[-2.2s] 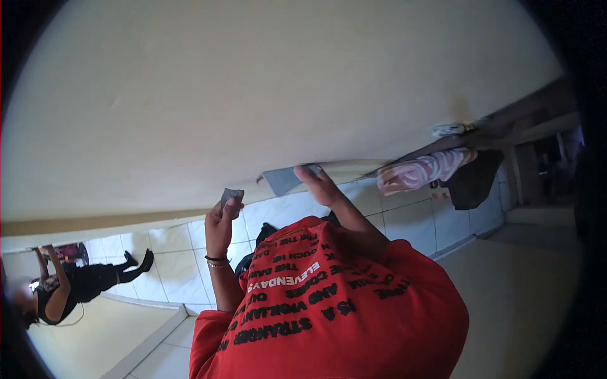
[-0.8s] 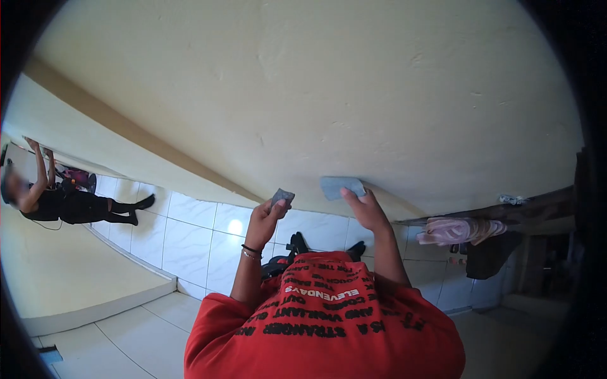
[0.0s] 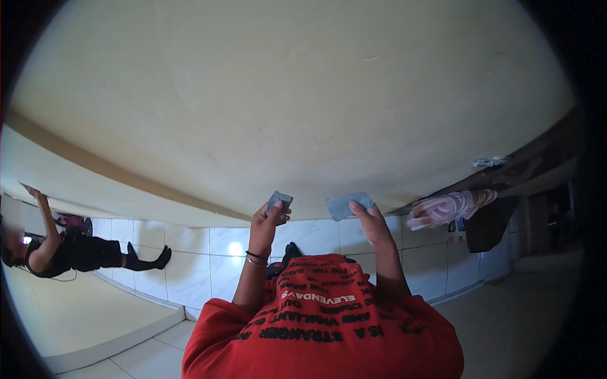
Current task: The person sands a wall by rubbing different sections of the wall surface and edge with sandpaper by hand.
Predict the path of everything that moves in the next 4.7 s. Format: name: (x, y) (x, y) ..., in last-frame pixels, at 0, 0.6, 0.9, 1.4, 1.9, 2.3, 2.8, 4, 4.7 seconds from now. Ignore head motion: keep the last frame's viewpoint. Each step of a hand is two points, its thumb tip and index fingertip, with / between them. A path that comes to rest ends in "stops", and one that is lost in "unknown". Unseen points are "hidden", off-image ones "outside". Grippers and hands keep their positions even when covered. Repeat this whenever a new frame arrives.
large gray sandpaper sheet: (349, 206) (391, 198) (311, 200) (297, 169) (455, 186) (458, 184) (342, 190) (386, 195) (353, 198)
small worn gray sandpaper piece: (280, 203) (275, 226) (246, 221) (241, 199) (374, 190) (362, 194) (326, 199) (325, 207) (331, 198)
left hand: (279, 203)/(286, 204) (287, 224)/(286, 229) (252, 213)/(257, 224) (251, 195)/(253, 204) (383, 190)/(379, 192) (371, 193)/(367, 197) (333, 197)/(330, 199) (331, 202)/(329, 204) (337, 193)/(336, 195)
right hand: (352, 204)/(346, 200) (396, 196)/(388, 190) (318, 193)/(305, 191) (309, 161)/(296, 157) (460, 181)/(454, 185) (457, 179)/(461, 184) (344, 188)/(336, 183) (377, 199)/(377, 202) (358, 201)/(358, 195)

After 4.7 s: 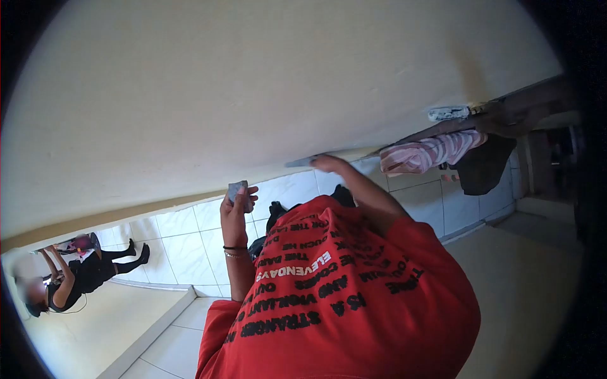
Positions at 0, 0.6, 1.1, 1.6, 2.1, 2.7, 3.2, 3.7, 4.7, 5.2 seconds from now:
large gray sandpaper sheet: (305, 161) (356, 159) (210, 187) (266, 178) (353, 147) (183, 200) (238, 184) (338, 163) (204, 197) (309, 165)
small worn gray sandpaper piece: (238, 193) (209, 210) (157, 255) (163, 245) (159, 228) (131, 250) (144, 230) (169, 228) (143, 244) (161, 229)
left hand: (240, 188)/(247, 186) (209, 205)/(218, 201) (154, 252)/(161, 246) (160, 241)/(169, 237) (157, 227)/(165, 221) (128, 250)/(135, 244) (141, 229)/(150, 224) (166, 226)/(177, 223) (139, 243)/(148, 238) (158, 228)/(169, 223)
right hand: (309, 164)/(312, 156) (355, 152)/(351, 158) (200, 193)/(209, 186) (259, 172)/(264, 164) (340, 152)/(347, 153) (181, 210)/(185, 210) (238, 185)/(248, 177) (329, 162)/(332, 167) (198, 193)/(208, 194) (299, 162)/(318, 165)

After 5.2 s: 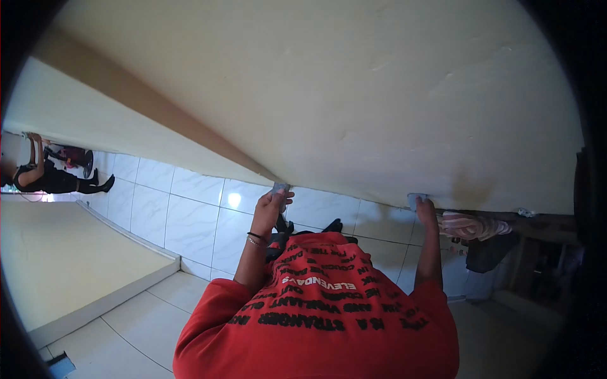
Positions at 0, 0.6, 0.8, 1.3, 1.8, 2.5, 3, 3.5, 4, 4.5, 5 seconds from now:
large gray sandpaper sheet: (417, 201) (266, 165) (273, 170) (402, 194) (343, 177) (322, 177) (391, 188) (255, 159) (379, 181) (416, 194) (308, 169)
small worn gray sandpaper piece: (280, 191) (234, 198) (220, 200) (302, 188) (244, 193) (248, 192) (264, 193) (214, 198) (263, 177) (272, 171) (238, 188)
right hand: (415, 196)/(419, 203) (262, 173)/(266, 173) (269, 173)/(274, 173) (405, 191)/(405, 196) (328, 180)/(337, 186) (325, 170)/(329, 184) (386, 182)/(394, 197) (249, 151)/(261, 160) (389, 177)/(384, 169) (424, 191)/(422, 177) (302, 167)/(308, 163)

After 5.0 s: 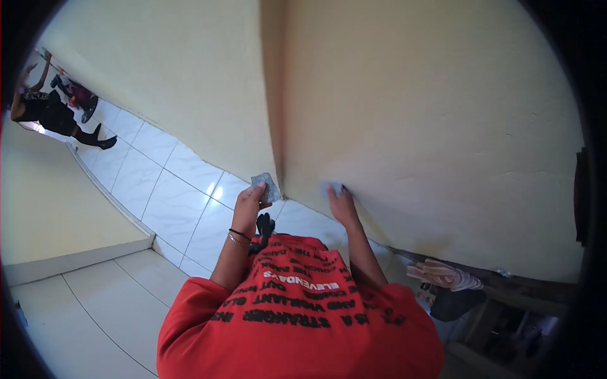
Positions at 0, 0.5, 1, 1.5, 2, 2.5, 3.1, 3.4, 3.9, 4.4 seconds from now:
large gray sandpaper sheet: (332, 189) (325, 168) (343, 145) (291, 162) (290, 106) hidden hidden hidden hidden (296, 93)
small worn gray sandpaper piece: (266, 188) (252, 179) (250, 173) (227, 174) (235, 169) (228, 171) (227, 170) (226, 170) (229, 171) (231, 172)
left hand: (261, 183)/(271, 188) (248, 173)/(259, 178) (248, 168)/(256, 173) (223, 171)/(232, 172) (230, 166)/(239, 167) (222, 168)/(232, 169) (221, 166)/(231, 166) (221, 166)/(231, 166) (225, 166)/(234, 169) (227, 168)/(236, 169)
right hand: (329, 185)/(331, 183) (320, 164)/(322, 164) (354, 138)/(348, 137) (286, 163)/(295, 167) (280, 114)/(296, 138) unknown

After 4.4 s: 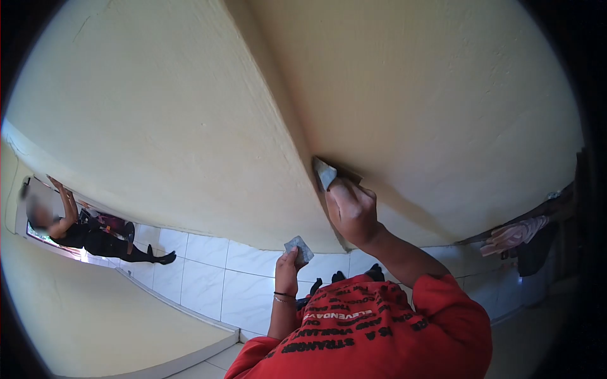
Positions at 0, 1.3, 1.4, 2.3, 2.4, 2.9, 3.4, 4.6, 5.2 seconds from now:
large gray sandpaper sheet: (328, 174) (346, 238) (344, 238) (439, 238) (465, 226) (530, 207) (493, 165) (573, 166) hidden
small worn gray sandpaper piece: (299, 250) (305, 251) (305, 253) (417, 255) (418, 256) (392, 245) (322, 246) (401, 228) (360, 232)
left hand: (294, 249)/(301, 247) (298, 246)/(309, 244) (300, 247)/(312, 245) (418, 253)/(417, 253) (419, 254)/(418, 252) (388, 248)/(393, 244) (316, 248)/(322, 243) (397, 229)/(399, 227) (353, 233)/(358, 228)
right hand: (331, 188)/(332, 189) (348, 246)/(342, 238) (347, 245)/(341, 237) (449, 239)/(439, 233) (474, 228)/(466, 225) (534, 210)/(529, 207) (464, 162)/(496, 153) (572, 159)/(574, 158) unknown

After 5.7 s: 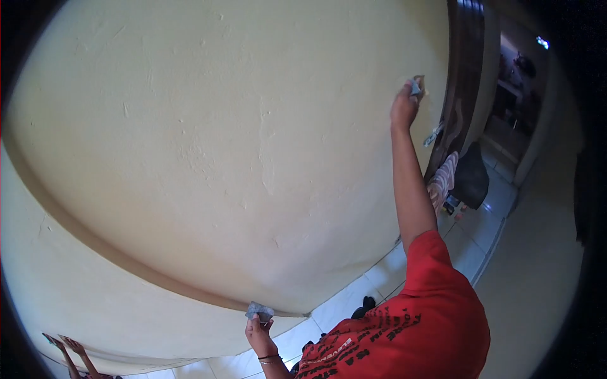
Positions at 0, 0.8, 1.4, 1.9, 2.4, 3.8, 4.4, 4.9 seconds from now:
large gray sandpaper sheet: (416, 88) (386, 77) (379, 234) (385, 255) (327, 288) (381, 228) (382, 229) (363, 234)
small worn gray sandpaper piece: (260, 313) (327, 271) (330, 278) (326, 276) (307, 289) (428, 223) (396, 202) (394, 206)
left hand: (255, 315)/(259, 310) (324, 274)/(327, 270) (326, 281)/(330, 279) (322, 278)/(326, 277) (304, 291)/(312, 290) (386, 230)/(375, 227) (387, 223)/(379, 231) (368, 229)/(359, 236)
right hand: (406, 83)/(415, 77) (394, 73)/(394, 51) (380, 244)/(383, 237) (385, 251)/(381, 254) (331, 278)/(325, 279) (429, 224)/(427, 225) (398, 200)/(398, 202) (395, 202)/(396, 204)

